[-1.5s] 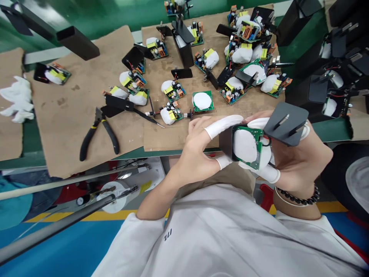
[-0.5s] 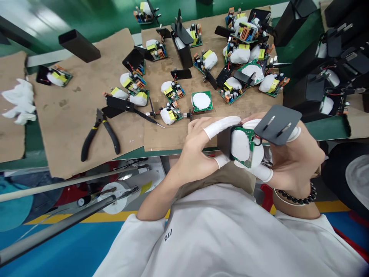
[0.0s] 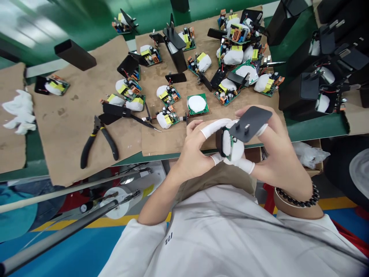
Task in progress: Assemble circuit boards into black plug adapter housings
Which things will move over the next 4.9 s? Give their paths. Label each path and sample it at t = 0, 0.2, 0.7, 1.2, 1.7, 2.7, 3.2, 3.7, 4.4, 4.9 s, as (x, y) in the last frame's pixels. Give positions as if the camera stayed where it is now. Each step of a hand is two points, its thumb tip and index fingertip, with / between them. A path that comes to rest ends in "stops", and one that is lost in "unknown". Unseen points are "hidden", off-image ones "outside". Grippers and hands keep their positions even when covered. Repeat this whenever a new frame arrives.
black adapter housing: (223, 142) (224, 134) (234, 135) (231, 132) (223, 141) (204, 146) (206, 143) (204, 147) (205, 149) (203, 151)
green circuit board with wired plug cap: (230, 145) (225, 134) (231, 134) (226, 131) (234, 142) (254, 116) (251, 127) (241, 136) (226, 150) (224, 153)
left hand: (223, 148)/(229, 121) (220, 151)/(227, 116) (104, 11)/(92, 5) (130, 93)/(118, 60) (225, 154)/(225, 123) (211, 164)/(201, 132) (212, 169)/(199, 126) (220, 168)/(201, 125) (217, 169)/(201, 129) (217, 167)/(201, 131)
right hand: (224, 153)/(226, 128) (217, 152)/(222, 115) (221, 139)/(227, 115) (218, 142)/(223, 114) (218, 159)/(225, 122) (258, 117)/(238, 109) (251, 150)/(244, 111) unknown

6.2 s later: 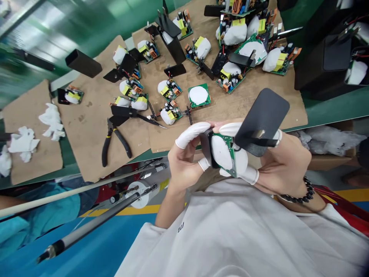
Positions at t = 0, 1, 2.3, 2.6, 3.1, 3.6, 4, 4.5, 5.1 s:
black adapter housing: (209, 148) (209, 147) (219, 150) (221, 136) (223, 127) (225, 125) (227, 123) stops
green circuit board with wired plug cap: (225, 153) (226, 152) (223, 151) (228, 135) (227, 121) stops
left hand: (218, 177)/(201, 128) (222, 173)/(205, 127) (223, 177)/(217, 131) (235, 151)/(218, 121) (235, 133)/(224, 113) (231, 130)/(222, 113) (213, 140)/(207, 121) (191, 138)/(180, 123) (223, 117)/(231, 107)
right hand: (226, 159)/(224, 145) (229, 160)/(231, 133) (253, 138)/(257, 100) (244, 126)/(234, 122) (236, 126)/(221, 114) (235, 125)/(222, 118) (229, 133)/(229, 122) (225, 130)/(218, 119) (226, 132)/(228, 110)

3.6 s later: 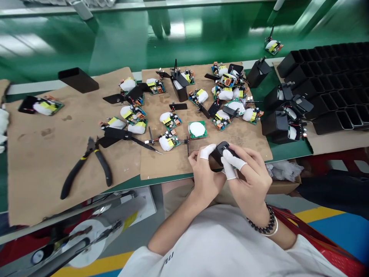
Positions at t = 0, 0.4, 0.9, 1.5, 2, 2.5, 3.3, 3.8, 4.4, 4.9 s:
black adapter housing: (220, 156) (223, 155) (221, 156) (221, 156) (227, 155) (221, 162) (207, 164) (218, 182) (117, 30) (93, 42)
green circuit board with wired plug cap: (222, 153) (223, 153) (222, 154) (223, 154) (229, 153) (226, 158) (221, 169) (236, 183) (121, 30) hidden
left hand: (222, 160)/(217, 146) (206, 168)/(204, 151) (190, 165)/(184, 153) (220, 150)/(226, 143) (200, 169)/(200, 147) (231, 169)/(216, 145) (211, 168)/(211, 159) (232, 204)/(217, 168) (141, 21)/(132, 18) (142, 3)/outside
right hand: (228, 158)/(221, 153) (222, 163)/(226, 156) (219, 160)/(216, 152) (219, 161)/(223, 145) (213, 165)/(213, 151) (228, 157)/(218, 158) (233, 153)/(224, 152) (253, 174)/(247, 183) (221, 156)/(212, 160) (220, 153)/(212, 154)

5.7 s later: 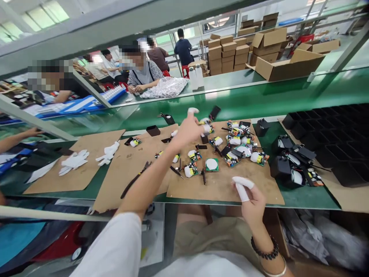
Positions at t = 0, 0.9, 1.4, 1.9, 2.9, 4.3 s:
black adapter housing: (153, 131) (153, 131) (212, 172) (245, 189) (243, 194) (240, 194)
green circuit board with wired plug cap: (206, 127) (244, 181) (275, 202) (276, 193) (251, 196) (245, 196)
left hand: (207, 131)/(200, 119) (155, 134)/(144, 123) (206, 175)/(207, 164) (255, 209)/(233, 167) (236, 203)/(247, 181) (240, 201)/(248, 182)
right hand: (236, 184)/(232, 182) (247, 183)/(251, 183) (286, 209)/(266, 189) (277, 201)/(273, 183) (246, 208)/(253, 187) (242, 208)/(248, 186)

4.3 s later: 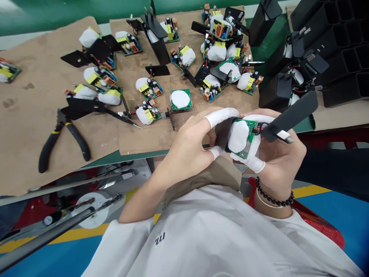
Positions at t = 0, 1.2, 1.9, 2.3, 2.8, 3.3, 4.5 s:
black adapter housing: (226, 135) (219, 145) (221, 132) (217, 131) (217, 129) (227, 121) (225, 122)
green circuit board with wired plug cap: (242, 138) (227, 147) (228, 131) (219, 128) (219, 126) (227, 118) (225, 119)
left hand: (226, 142)/(241, 115) (217, 157)/(231, 134) (221, 142)/(221, 120) (217, 140)/(210, 123) (214, 138)/(210, 122) (176, 151)/(155, 135) (201, 150)/(185, 120)

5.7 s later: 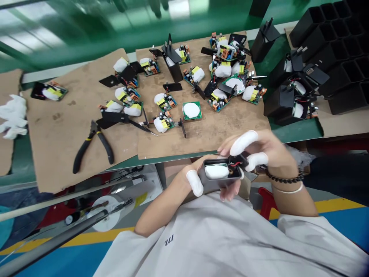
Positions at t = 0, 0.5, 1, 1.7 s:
black adapter housing: (222, 173) (216, 142) (213, 142) (196, 25)
left hand: (199, 196)/(235, 186) (223, 147)/(212, 122) (224, 152)/(208, 125) (181, 146)/(180, 135)
right hand: (242, 170)/(228, 157) (221, 146)/(221, 128) (221, 143)/(208, 140) (190, 23)/(193, 18)

